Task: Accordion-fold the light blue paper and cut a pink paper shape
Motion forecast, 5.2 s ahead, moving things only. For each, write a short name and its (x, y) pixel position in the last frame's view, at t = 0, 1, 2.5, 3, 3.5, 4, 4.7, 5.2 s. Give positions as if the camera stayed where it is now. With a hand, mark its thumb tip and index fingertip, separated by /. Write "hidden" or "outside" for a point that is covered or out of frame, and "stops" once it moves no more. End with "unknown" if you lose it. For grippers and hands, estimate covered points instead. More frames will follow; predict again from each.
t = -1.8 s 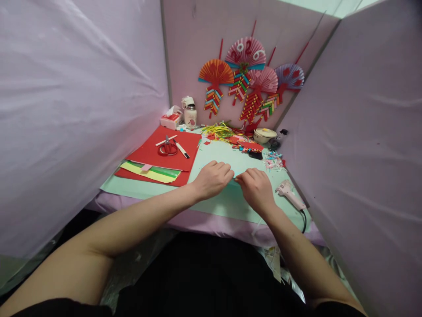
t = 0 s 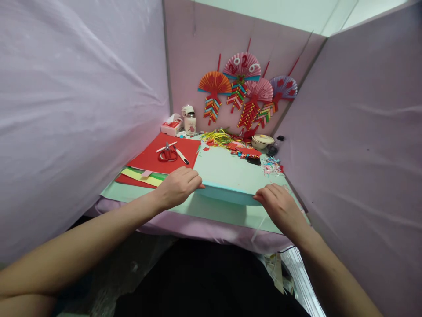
light blue paper sheet: (228, 195) (227, 188) (232, 181) (230, 181) stops
left hand: (205, 184)/(197, 187) (194, 197)/(197, 200) (220, 207)/(226, 204) (217, 201)/(216, 203) (211, 197)/(211, 201) (211, 194)/(209, 196) (211, 195)/(204, 193) (210, 194)/(203, 192)
right hand: (256, 196)/(258, 200) (261, 209)/(268, 215) (228, 199)/(228, 202) (236, 202)/(233, 205) (240, 202)/(239, 205) (242, 201)/(243, 205) (245, 200)/(250, 204) (245, 201)/(251, 204)

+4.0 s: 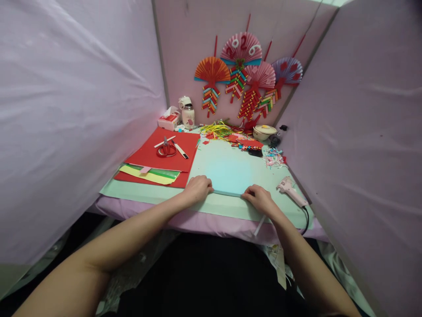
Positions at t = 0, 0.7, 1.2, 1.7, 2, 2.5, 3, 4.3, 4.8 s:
left hand: (211, 188)/(210, 190) (212, 189)/(205, 187) (211, 189)/(203, 186) (211, 189)/(202, 185) (211, 189)/(202, 184) (210, 187)/(202, 181) (218, 195)/(228, 190) (209, 197)/(214, 196) (213, 194)/(212, 196)
right hand: (244, 194)/(245, 198) (247, 193)/(251, 197) (246, 194)/(253, 197) (246, 194)/(252, 195) (246, 194)/(252, 195) (247, 193)/(253, 193) (244, 200)/(232, 190) (254, 205)/(247, 201) (250, 199)/(248, 201)

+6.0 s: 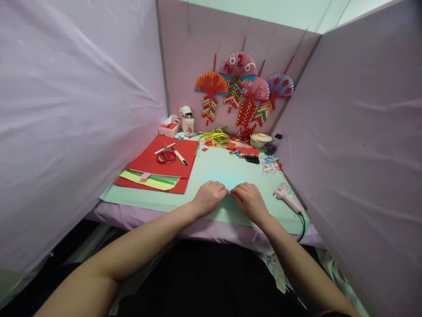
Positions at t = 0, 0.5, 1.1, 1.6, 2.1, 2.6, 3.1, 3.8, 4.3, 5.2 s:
light blue paper sheet: (229, 182) (229, 192) (228, 194) (227, 191) (226, 189) (236, 190) (229, 186) (229, 198) (227, 202) (243, 170)
left hand: (225, 194)/(223, 195) (227, 188)/(216, 187) (213, 184)/(205, 188) (195, 186)/(199, 188) (199, 191)/(193, 192) (215, 192)/(217, 196) (223, 195)/(221, 198) (208, 191)/(203, 195) (201, 194)/(194, 198) (210, 195)/(213, 192)
right hand: (230, 193)/(231, 195) (235, 189)/(246, 193) (246, 190)/(255, 195) (262, 197)/(253, 198) (265, 195)/(259, 199) (254, 200)/(254, 193) (230, 195)/(230, 200) (253, 198)/(253, 202) (254, 201)/(259, 205) (229, 198)/(237, 206)

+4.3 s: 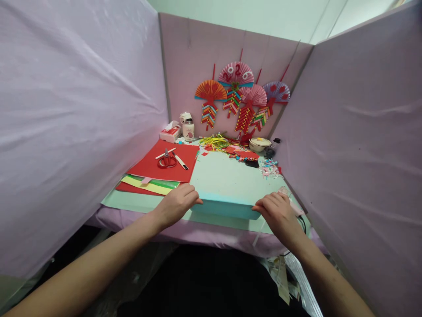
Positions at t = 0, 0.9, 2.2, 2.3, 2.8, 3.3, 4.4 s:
light blue paper sheet: (227, 206) (242, 174) (227, 181) stops
left hand: (202, 198)/(194, 203) (210, 199)/(213, 196) (220, 211)/(224, 209) (221, 206)/(225, 202) (213, 203)/(213, 205) (211, 200)/(210, 202) (216, 198)/(215, 201)
right hand: (254, 205)/(258, 209) (229, 202)/(237, 210) (232, 201)/(232, 204) (230, 202)/(230, 205) (235, 204)/(234, 206) (238, 204)/(238, 206) (233, 201)/(233, 203)

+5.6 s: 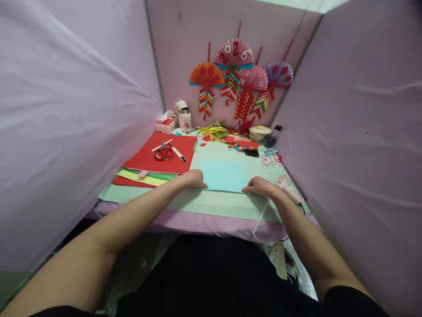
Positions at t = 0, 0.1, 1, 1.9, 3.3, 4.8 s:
left hand: (207, 188)/(200, 186) (207, 188)/(199, 186) (207, 188)/(200, 185) (214, 194)/(221, 189) (203, 198)/(208, 196) (215, 189)/(213, 191)
right hand: (243, 191)/(249, 193) (243, 191)/(249, 193) (243, 191)/(249, 192) (239, 196)/(228, 190) (247, 201)/(242, 194) (234, 191)/(233, 187)

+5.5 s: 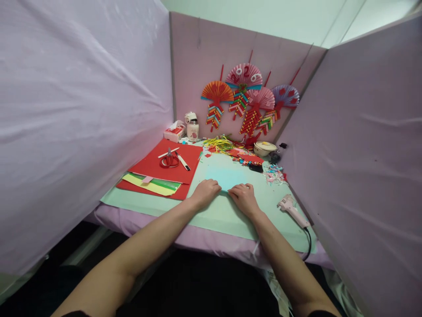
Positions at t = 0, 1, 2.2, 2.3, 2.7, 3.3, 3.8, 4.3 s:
left hand: (220, 191)/(219, 192) (224, 193)/(222, 194) (217, 189)/(217, 191) (216, 188)/(216, 191) (213, 186)/(215, 190) (215, 188)/(215, 188) (223, 189)/(223, 190) (226, 191)/(228, 190)

